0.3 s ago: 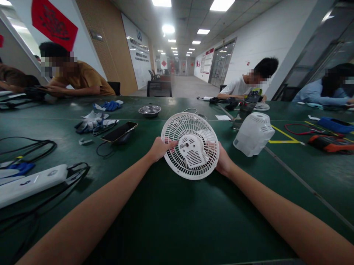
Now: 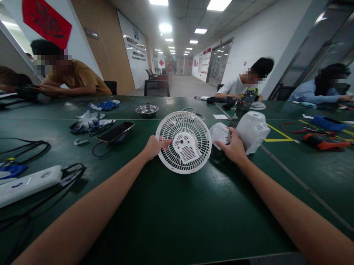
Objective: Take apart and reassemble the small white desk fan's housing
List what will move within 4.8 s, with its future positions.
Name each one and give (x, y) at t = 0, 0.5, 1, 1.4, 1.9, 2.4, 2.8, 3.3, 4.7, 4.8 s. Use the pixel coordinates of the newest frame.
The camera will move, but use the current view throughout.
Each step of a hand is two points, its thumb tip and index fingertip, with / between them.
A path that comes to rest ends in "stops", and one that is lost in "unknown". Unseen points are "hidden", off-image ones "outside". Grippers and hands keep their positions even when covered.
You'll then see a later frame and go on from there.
white fan grille with motor: (184, 143) (182, 141) (183, 141) (183, 142) (182, 141) (184, 142) (184, 141) (183, 141) (178, 138) (178, 139)
stack of white motor covers: (253, 131) (250, 130) (253, 123) (255, 118) (229, 126) (248, 124) (248, 125) (250, 125) (245, 131) (245, 131)
left hand: (172, 141)/(169, 144) (169, 141)/(169, 141) (169, 141)/(169, 142) (170, 141)/(170, 141) (170, 141)/(170, 141) (170, 140)/(169, 141) (170, 140)/(169, 141) (169, 140)/(168, 141) (162, 133)/(164, 133) (160, 131)/(163, 132)
right hand: (217, 141)/(226, 128) (241, 131)/(255, 118) unknown

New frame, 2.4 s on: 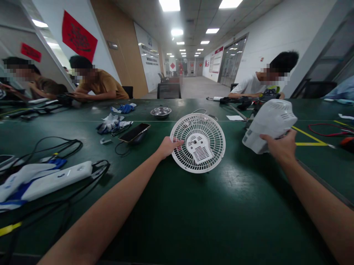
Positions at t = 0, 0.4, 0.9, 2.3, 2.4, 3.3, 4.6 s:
white fan grille with motor: (197, 144) (198, 143) (197, 143) (192, 140) (192, 141) (202, 140) (193, 161)
stack of white motor covers: (269, 127) (269, 127) (271, 127) (265, 134) stops
left hand: (184, 142)/(183, 143) (183, 142)/(183, 142) (182, 142)/(182, 143) (176, 135)/(178, 134) (174, 133)/(177, 134) (171, 128)/(181, 135) (182, 140)/(184, 141)
right hand: (259, 136)/(281, 129) (267, 131)/(286, 125) (270, 131)/(292, 123) (227, 142)/(233, 132) (226, 141)/(230, 130) (221, 142)/(221, 135) (221, 146)/(228, 131)

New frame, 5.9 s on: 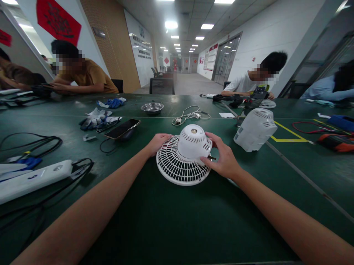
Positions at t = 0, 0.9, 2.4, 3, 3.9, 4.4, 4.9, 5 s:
white fan grille with motor: (184, 161) (184, 162) (190, 161) (195, 164) (193, 164) (193, 157) stops
white vented motor cover: (195, 142) (195, 141) (200, 144) (198, 144) (197, 146) (203, 142) stops
left hand: (173, 136)/(176, 137) (180, 146)/(185, 136) (189, 152)/(195, 130) (194, 164)/(197, 128) (192, 165)/(193, 130) (172, 134)/(173, 136) (174, 137)/(171, 145) (174, 137)/(171, 145)
right hand: (201, 158)/(205, 133) (202, 155)/(205, 130) (202, 160)/(209, 128) (207, 163)/(207, 131) (206, 166)/(204, 133) (215, 153)/(213, 129) (216, 147)/(212, 144) (215, 147)/(212, 144)

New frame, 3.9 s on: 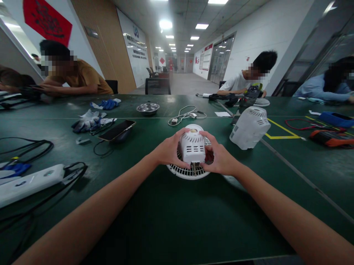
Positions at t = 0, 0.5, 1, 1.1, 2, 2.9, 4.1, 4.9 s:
white fan grille with motor: (189, 164) (189, 157) (189, 155) (189, 155) (189, 155) (189, 156) (187, 145) (181, 142)
white vented motor cover: (193, 146) (199, 142) (200, 139) (200, 139) (200, 139) (201, 140) hidden (223, 138)
left hand: (188, 165)/(189, 130) (168, 134)/(169, 136) (170, 137)/(167, 146) (170, 137)/(167, 146) (170, 137)/(168, 145) (170, 137)/(168, 146) (174, 136)/(171, 136) (170, 137)/(168, 136)
right hand: (202, 165)/(199, 133) (211, 152)/(208, 128) (211, 146)/(208, 143) (211, 146)/(208, 143) (211, 147)/(209, 144) (215, 149)/(209, 134) unknown

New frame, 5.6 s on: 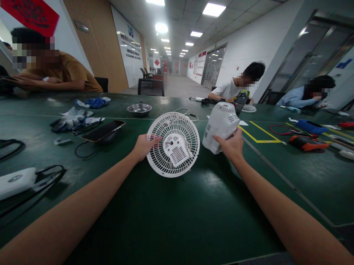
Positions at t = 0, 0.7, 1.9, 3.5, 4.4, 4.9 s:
white fan grille with motor: (173, 144) (173, 145) (174, 145) (177, 148) (173, 158) (173, 158)
stack of white motor covers: (221, 128) (243, 127) (239, 132) stops
white vented motor cover: hidden hidden (208, 132) (202, 133) (201, 137) (196, 130)
left hand: (161, 138)/(159, 138) (161, 138)/(160, 138) (161, 138)/(159, 138) (142, 124)/(160, 137) (161, 140)/(163, 139) (159, 138)/(163, 138)
right hand: (215, 137)/(231, 127) (241, 129)/(259, 122) (207, 141)/(218, 134) (193, 149)/(201, 144) (202, 146)/(208, 132) (204, 137)/(207, 127)

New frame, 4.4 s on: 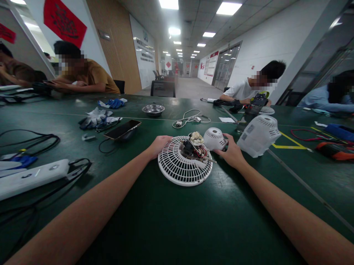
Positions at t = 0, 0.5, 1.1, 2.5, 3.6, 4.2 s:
white fan grille with motor: (185, 159) (185, 159) (185, 162) (185, 170) (191, 168) (192, 168)
white vented motor cover: (215, 139) (211, 132) (196, 143) (197, 147) (199, 147) (198, 150)
left hand: (174, 140)/(176, 140) (173, 139)/(176, 139) (173, 138)/(176, 138) (187, 157)/(191, 142) (194, 168)/(198, 128) (188, 172)/(196, 133)
right hand: (215, 149)/(222, 134) (220, 140)/(222, 129) (202, 157)/(207, 134) (200, 158)/(204, 134) (205, 165)/(207, 134) (207, 167)/(205, 136)

